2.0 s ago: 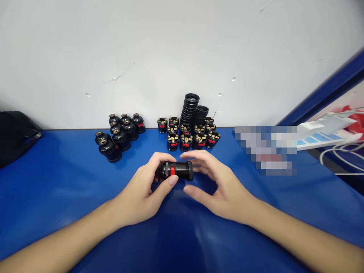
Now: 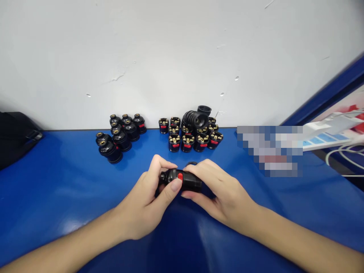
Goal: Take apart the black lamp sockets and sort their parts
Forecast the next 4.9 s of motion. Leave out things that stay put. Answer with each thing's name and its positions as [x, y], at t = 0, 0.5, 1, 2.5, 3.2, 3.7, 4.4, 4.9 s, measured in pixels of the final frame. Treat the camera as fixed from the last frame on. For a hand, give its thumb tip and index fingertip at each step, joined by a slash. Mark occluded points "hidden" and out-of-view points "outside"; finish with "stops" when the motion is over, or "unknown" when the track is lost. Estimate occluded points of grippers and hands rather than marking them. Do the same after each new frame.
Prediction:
socket core with red switch: [179, 178] [177, 176] [176, 173] [181, 184] [176, 190] [175, 192] [179, 197] [179, 196]
black cylindrical socket shell: [192, 182] [190, 180] [189, 177] [194, 188] [189, 194] [189, 197] [189, 199] [186, 199]
left hand: [182, 177]/[177, 175] [179, 169]/[174, 175] [175, 170]/[173, 170] [179, 179]/[175, 180] [170, 172]/[165, 195] [170, 172]/[164, 199] [171, 183]/[173, 196] [173, 179]/[171, 196]
right hand: [185, 193]/[185, 179] [199, 160]/[210, 143] [204, 161]/[208, 146] [187, 199]/[182, 178] [183, 204]/[180, 191] [183, 209]/[182, 194] [179, 211]/[181, 207] [177, 206]/[175, 197]

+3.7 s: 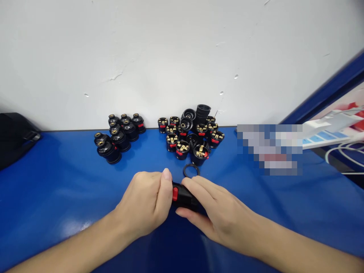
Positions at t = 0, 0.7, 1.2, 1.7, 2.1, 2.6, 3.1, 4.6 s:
socket core with red switch: [175, 193] [178, 197] [179, 197] [178, 196] [177, 196] [177, 192] [193, 194] [189, 210]
black cylindrical socket shell: [189, 198] [189, 200] [186, 200] [185, 200] [185, 200] [187, 195] [202, 197] hidden
left hand: [170, 173]/[164, 199] [171, 184]/[173, 196] [173, 180]/[171, 196] [172, 177]/[169, 198] [172, 176]/[168, 199] [172, 175]/[170, 193] [190, 193]/[186, 184] [183, 180]/[175, 211]
right hand: [183, 211]/[182, 195] [179, 212]/[181, 207] [177, 207]/[175, 198] [177, 206]/[176, 197] [178, 206]/[179, 202] [178, 201]/[179, 194] [197, 195]/[195, 199] [204, 200]/[191, 202]

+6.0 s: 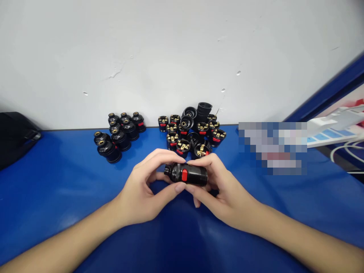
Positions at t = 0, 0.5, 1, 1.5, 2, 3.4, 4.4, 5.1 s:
black domed socket cap: [172, 171] [170, 170] [172, 175] [170, 172] [168, 161] hidden [171, 162] [171, 162]
socket core with red switch: [184, 174] [181, 174] [180, 178] [180, 175] [184, 172] [184, 174] [159, 131] [162, 130]
left hand: [185, 187]/[185, 163] [185, 175]/[184, 167] [184, 165]/[181, 172] [183, 170]/[181, 168] [173, 154]/[170, 154] [184, 185]/[192, 162] [164, 131]/[158, 124] [171, 145]/[160, 120]
right hand: [186, 187]/[189, 173] [188, 185]/[187, 172] [187, 187]/[185, 173] [190, 186]/[186, 171] [194, 182]/[205, 189] [189, 188]/[210, 183] [192, 179]/[189, 179] [194, 176]/[189, 180]

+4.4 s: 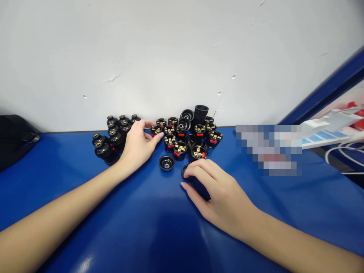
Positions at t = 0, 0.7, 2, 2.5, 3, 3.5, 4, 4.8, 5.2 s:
thin black socket ring: [188, 171] [187, 171] [150, 141] [151, 130] stops
left hand: [162, 134]/[155, 127] [168, 147]/[158, 122] [144, 146]/[148, 148] [145, 136]/[146, 141] [151, 137]/[149, 141] [169, 176]/[166, 159] [169, 128]/[179, 125] [182, 112]/[184, 118] [183, 115]/[185, 117]
right hand: [189, 180]/[185, 180] [191, 178]/[186, 181] [184, 197]/[184, 204] [184, 196]/[184, 203] [184, 194]/[183, 202] [185, 195]/[183, 203] [192, 187]/[189, 193] [190, 188]/[186, 195] [190, 192]/[186, 198]

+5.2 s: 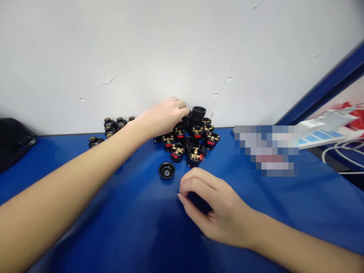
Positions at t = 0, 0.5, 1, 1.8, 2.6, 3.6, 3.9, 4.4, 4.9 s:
stack of black socket caps: [185, 120] [183, 121] [185, 120] [185, 114] hidden [185, 118] [185, 118] [187, 117] [187, 112]
black cup-shaped socket cap: [192, 144] [192, 144] [192, 144] [196, 143] [200, 137] [187, 106] [187, 106] hidden hidden
left hand: [180, 117]/[182, 119] [180, 116]/[184, 116] [182, 117]/[191, 112] [190, 144]/[199, 143] [202, 137]/[204, 138] [186, 109]/[191, 110] [188, 110]/[193, 109] [189, 113]/[190, 111] [188, 119]/[188, 108]
right hand: [187, 194]/[182, 200] [186, 195]/[183, 203] [186, 195]/[183, 202] [187, 195]/[183, 203] [187, 193]/[184, 202] [188, 197]/[184, 207] stops

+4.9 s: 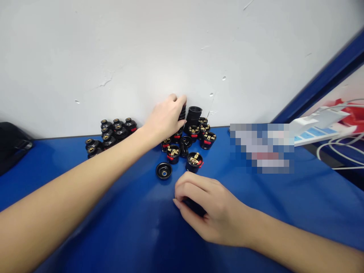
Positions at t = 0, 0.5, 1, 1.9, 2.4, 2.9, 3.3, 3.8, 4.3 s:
black cup-shaped socket cap: [185, 143] [185, 143] [185, 143] [185, 149] [184, 152] [184, 152] [185, 151] [184, 150] [185, 147]
left hand: [183, 120]/[183, 109] [183, 118]/[184, 108] [187, 110]/[183, 104] [189, 145]/[182, 145] [179, 145]/[184, 154] unknown

